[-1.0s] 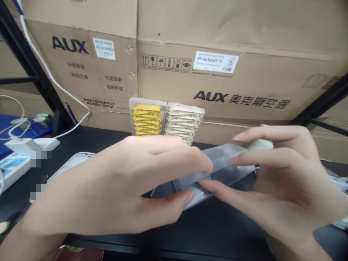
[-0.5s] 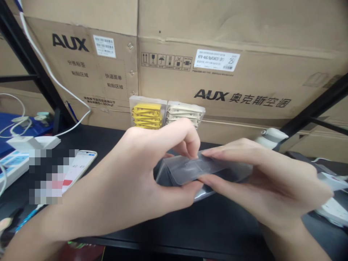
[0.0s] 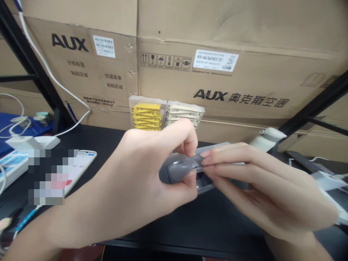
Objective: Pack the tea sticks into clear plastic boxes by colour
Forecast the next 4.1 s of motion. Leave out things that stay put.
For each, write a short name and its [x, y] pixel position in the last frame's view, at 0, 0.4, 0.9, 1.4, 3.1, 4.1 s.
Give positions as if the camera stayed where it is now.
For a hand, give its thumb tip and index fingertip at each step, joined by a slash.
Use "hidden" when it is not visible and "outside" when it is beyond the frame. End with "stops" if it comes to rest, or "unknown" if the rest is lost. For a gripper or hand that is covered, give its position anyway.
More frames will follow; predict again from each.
clear box of dark blue tea sticks: [200, 170] [199, 171] [198, 169] [195, 168] [192, 170] [182, 181]
right hand: [214, 172]/[202, 179] [211, 172]/[203, 182] [213, 170]/[201, 173] [210, 175]/[195, 178] [219, 182]/[200, 183] [214, 160]/[215, 138]

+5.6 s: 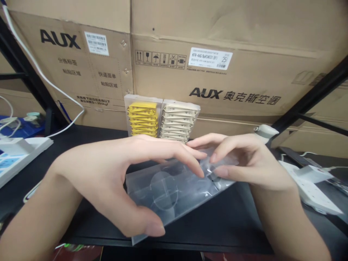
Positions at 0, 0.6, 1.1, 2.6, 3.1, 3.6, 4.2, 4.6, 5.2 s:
clear box of dark blue tea sticks: hidden hidden hidden [211, 132] [184, 122] [156, 113] [151, 119] stops
clear box of cream tea sticks: [179, 121] [179, 121] [179, 121] [179, 121] [138, 109] [117, 103] [116, 114] stops
clear box of yellow tea sticks: [143, 118] [143, 118] [143, 118] [143, 121] [111, 129] [135, 141] [163, 156] [170, 157] [165, 154]
left hand: [162, 232]/[206, 176] [143, 211]/[200, 169] [148, 203]/[196, 164] [143, 124]/[134, 112] [115, 130]/[116, 113] unknown
right hand: [212, 171]/[211, 164] [214, 168]/[215, 176] [232, 187]/[215, 166] [216, 144]/[219, 132] unknown

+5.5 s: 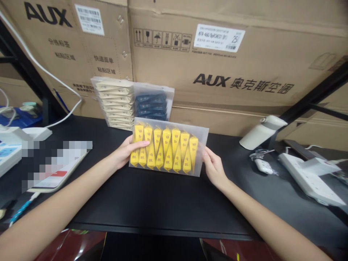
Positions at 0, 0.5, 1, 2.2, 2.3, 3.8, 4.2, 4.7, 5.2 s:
clear box of yellow tea sticks: [169, 147] [165, 145] [172, 148] [181, 162] [180, 156] [162, 132] [164, 150] [164, 153] [173, 160]
small bunch of yellow tea sticks: hidden hidden hidden [197, 169] [205, 159] [227, 139] stops
left hand: [151, 142]/[152, 136] [148, 139]/[150, 134] [150, 142]/[152, 137] [154, 156]/[156, 142] [151, 151]/[153, 138] [138, 128]/[140, 126] [149, 137]/[149, 136] [149, 139]/[149, 136] [153, 146]/[153, 141]
right hand: [202, 151]/[195, 143] [204, 144]/[200, 148] [202, 149]/[196, 148] [184, 167]/[185, 147] [192, 161]/[192, 144] [228, 119]/[239, 118] [206, 150]/[202, 149] [200, 157]/[195, 153] [184, 176]/[175, 155]

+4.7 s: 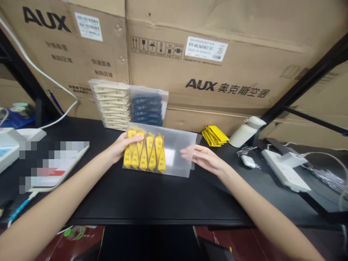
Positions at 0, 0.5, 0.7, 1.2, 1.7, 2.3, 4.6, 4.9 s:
clear box of yellow tea sticks: [159, 150] [168, 156] [170, 158] [170, 157] [151, 129] [143, 119] [147, 117] [147, 117]
large bunch of yellow tea sticks: hidden hidden [160, 158] [155, 154] [202, 129] [204, 156] [208, 133] [208, 133]
left hand: [146, 138]/[146, 136] [150, 143]/[150, 139] [151, 146]/[151, 140] [152, 147]/[150, 139] [129, 124]/[129, 120] [124, 118]/[123, 115] stops
right hand: [192, 153]/[188, 150] [178, 170]/[170, 152] [161, 169]/[158, 145] [146, 164]/[153, 139] [192, 128]/[195, 125] [191, 156]/[197, 136] [219, 133]/[224, 130] [202, 142]/[213, 126]

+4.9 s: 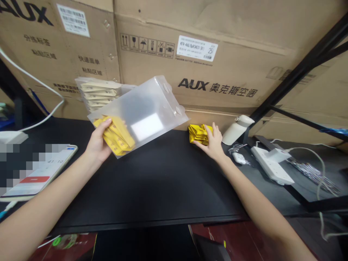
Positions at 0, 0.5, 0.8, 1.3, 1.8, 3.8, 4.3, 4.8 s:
clear box of yellow tea sticks: [139, 117] [138, 117] [139, 121] [150, 138] [150, 139] [143, 162] stops
large bunch of yellow tea sticks: [201, 132] [203, 132] [204, 133] [206, 133] hidden [138, 154] [136, 171] [136, 150]
left hand: [113, 120]/[116, 117] [114, 120]/[116, 117] [115, 121]/[118, 119] [126, 128]/[130, 130] [125, 129]/[130, 131] unknown
right hand: [195, 141]/[205, 126] [194, 136]/[193, 132] [215, 127]/[223, 123] [201, 127]/[204, 132] unknown

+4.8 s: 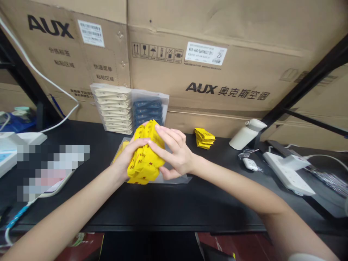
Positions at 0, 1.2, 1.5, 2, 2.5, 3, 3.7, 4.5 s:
large bunch of yellow tea sticks: [146, 153] [148, 142] [143, 147] [143, 145] [229, 131] [218, 142] [218, 139] [216, 139]
left hand: [150, 138]/[155, 134] [159, 144]/[151, 116] [142, 128]/[144, 129] [144, 130]/[143, 127] [144, 128]/[151, 126] [145, 131]/[149, 130] stops
right hand: [154, 171]/[142, 145] [154, 160]/[156, 147] [140, 174]/[148, 129] [144, 159]/[153, 128] [227, 134]/[233, 123] [216, 148]/[215, 135] [211, 149]/[218, 133] [206, 150]/[218, 130]

